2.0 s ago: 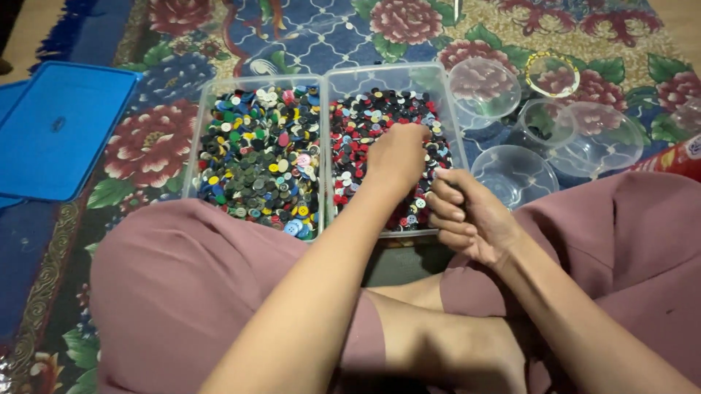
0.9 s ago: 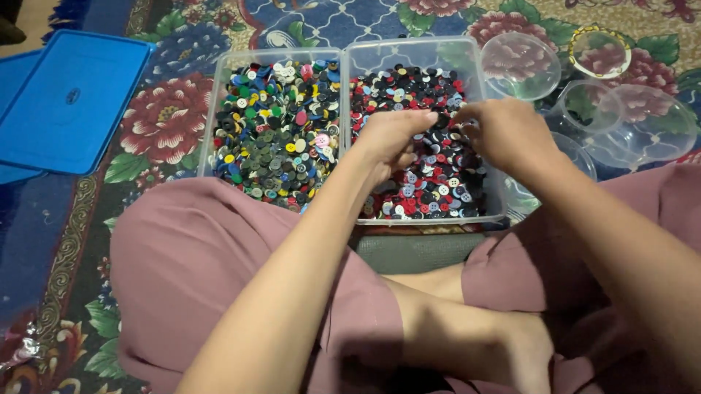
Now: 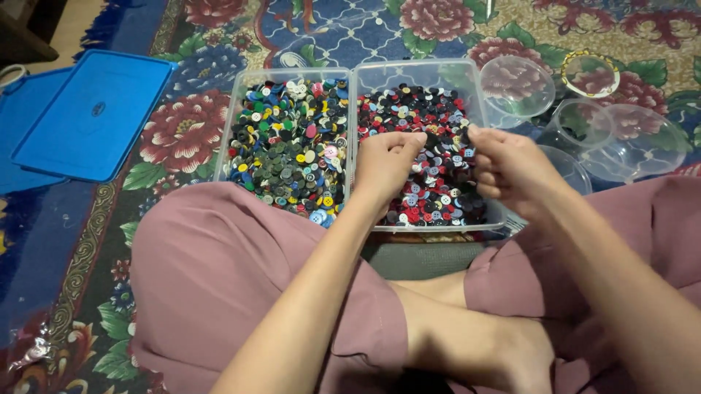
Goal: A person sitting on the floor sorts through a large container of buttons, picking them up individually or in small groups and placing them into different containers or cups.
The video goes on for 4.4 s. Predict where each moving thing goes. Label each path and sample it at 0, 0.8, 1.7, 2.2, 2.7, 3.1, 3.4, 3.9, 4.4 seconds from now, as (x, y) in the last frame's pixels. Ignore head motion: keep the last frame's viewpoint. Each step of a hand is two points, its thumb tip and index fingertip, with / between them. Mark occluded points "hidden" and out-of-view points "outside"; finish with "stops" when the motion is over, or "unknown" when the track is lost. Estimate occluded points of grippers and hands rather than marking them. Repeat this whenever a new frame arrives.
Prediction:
handful of black buttons: hidden (477, 169) (470, 180) (467, 183) (526, 144) (577, 112) (607, 92) (614, 94) (579, 130)
small bunch of black buttons: hidden hidden hidden hidden hidden hidden hidden (452, 184) (490, 173)
large black button: (432, 140) (459, 142) (436, 144) (435, 151) (428, 160) hidden hidden hidden hidden
left hand: (421, 140)/(422, 141) (451, 142)/(455, 145) (423, 140)/(430, 140) (422, 147)/(428, 146) (414, 157)/(419, 156) (419, 150)/(424, 156) (401, 154)/(418, 152) (453, 169)/(458, 154) (471, 149)/(503, 136)
right hand: (471, 132)/(469, 142) (483, 122)/(468, 148) (488, 135)/(446, 152) (459, 151)/(437, 160) (454, 151)/(439, 165) (507, 128)/(497, 134) (620, 55)/(600, 73) (647, 62)/(623, 70) (652, 80)/(636, 61)

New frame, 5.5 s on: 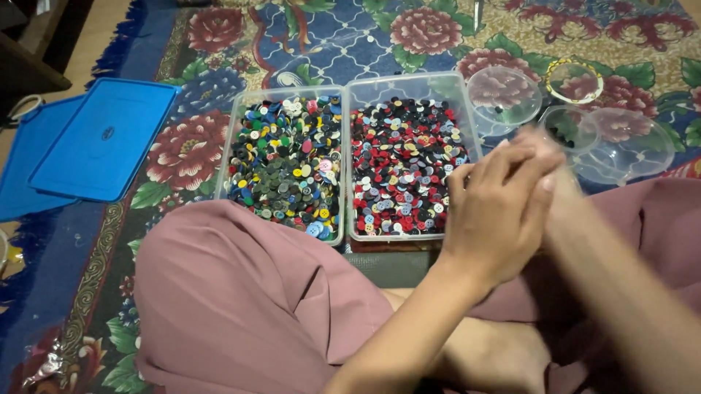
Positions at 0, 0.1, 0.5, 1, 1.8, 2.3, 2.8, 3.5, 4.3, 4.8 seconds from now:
left hand: (547, 187)/(558, 157) (507, 186)/(514, 158) (412, 170)/(414, 163) (389, 48)/(391, 47) (384, 73)/(382, 72) (390, 79)/(390, 79) (473, 56)/(478, 50) (439, 163)/(439, 154) (413, 208)/(411, 198) (451, 207)/(448, 195)
right hand: (523, 144)/(519, 144) (613, 73)/(578, 95) (576, 68)/(569, 57) (490, 120)/(489, 114) (476, 82)/(472, 88) (547, 77)/(550, 68) (526, 49)/(510, 61) (552, 107)/(559, 116) (561, 167)/(566, 164) (483, 202)/(484, 191)

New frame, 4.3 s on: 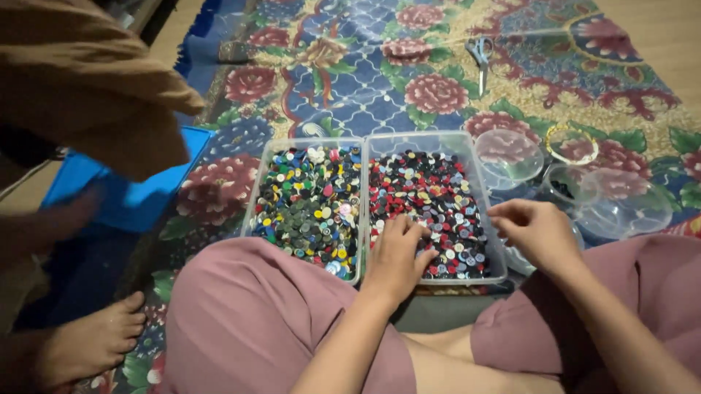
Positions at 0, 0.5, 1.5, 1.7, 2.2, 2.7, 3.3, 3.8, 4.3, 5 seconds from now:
black button: hidden hidden hidden hidden hidden hidden (465, 230) (456, 220) (460, 221) (580, 171)
left hand: (418, 251)/(416, 241) (454, 252)/(451, 240) (450, 240)/(447, 234) (447, 237)/(443, 236) (435, 213)/(433, 228) (439, 216)/(437, 229) (442, 219)/(443, 230) (448, 221)/(449, 225) (450, 222)/(450, 224) (443, 231)/(442, 233)
right hand: (555, 216)/(560, 214) (484, 247)/(484, 237) (475, 236)/(473, 228) (479, 232)/(476, 222) (469, 250)/(467, 244) (480, 219)/(476, 225) (467, 231)/(466, 224) (461, 228)/(460, 223) (468, 225)/(464, 224) (585, 176)/(597, 181)

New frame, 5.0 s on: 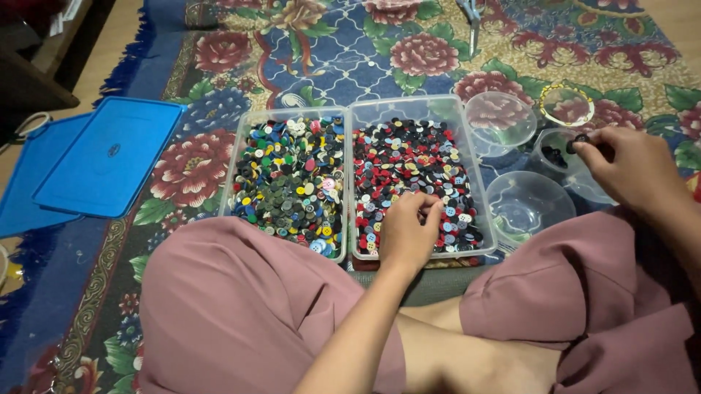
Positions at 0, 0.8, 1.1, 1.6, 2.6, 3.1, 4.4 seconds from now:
left hand: (437, 207)/(436, 210) (439, 193)/(431, 179) (435, 193)/(432, 182) (436, 190)/(433, 181) (441, 182)/(438, 184) (435, 174)/(438, 176) (433, 193)/(439, 195)
right hand: (583, 147)/(596, 153) (463, 203)/(469, 186) (467, 206)/(468, 197) (494, 168)/(503, 164) (476, 201)/(475, 197) (492, 157)/(490, 173) (489, 171)/(480, 182)

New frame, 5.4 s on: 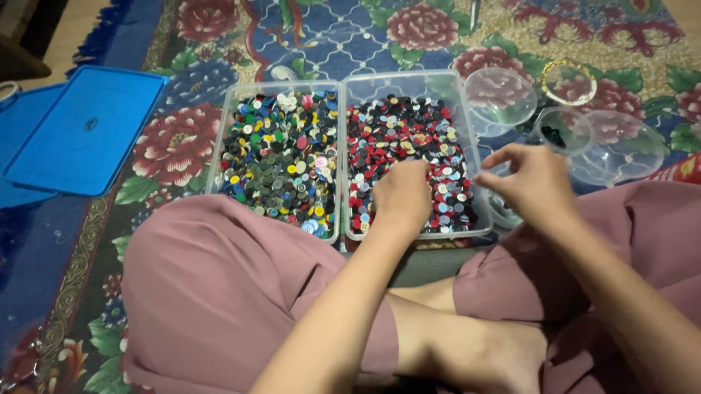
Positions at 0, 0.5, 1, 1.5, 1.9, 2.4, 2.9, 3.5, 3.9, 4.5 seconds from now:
left hand: (418, 186)/(424, 179) (417, 185)/(415, 184) (427, 176)/(423, 183) (406, 171)/(399, 187) (389, 171)/(401, 159) (395, 152)/(438, 149) (445, 164)/(450, 157) (452, 163)/(469, 148) (436, 159)/(445, 143) (391, 138)/(396, 129)
right hand: (481, 181)/(489, 170) (520, 201)/(524, 189) (511, 215)/(509, 206) (553, 149)/(547, 168) (636, 99)/(611, 86) (516, 134)/(508, 118) (456, 190)/(457, 177) (478, 198)/(474, 184) (498, 175)/(500, 160) (445, 118)/(442, 109)

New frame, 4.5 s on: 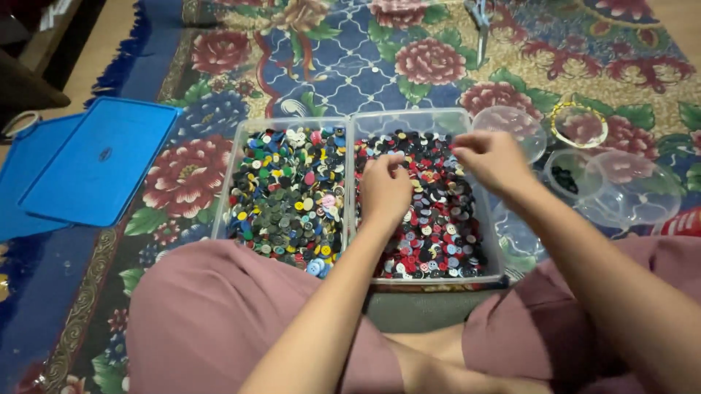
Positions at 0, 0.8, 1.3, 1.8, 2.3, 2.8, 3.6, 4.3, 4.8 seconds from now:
black button: hidden hidden hidden (440, 148) (449, 161) (489, 163) hidden hidden hidden
left hand: (400, 174)/(405, 164) (409, 136)/(417, 121) (407, 132)/(407, 132) (434, 149)/(438, 147) (429, 162)/(424, 146) (476, 177)/(483, 155) (385, 145)/(386, 145) (389, 137)/(386, 139) (379, 121)/(377, 127)
right hand: (455, 155)/(453, 145) (426, 141)/(430, 141) (434, 127)/(437, 139) (447, 150)/(445, 155) (462, 160)/(444, 161) (505, 158)/(493, 155) (423, 160)/(423, 146) (409, 142)/(404, 144) (442, 125)/(439, 143)

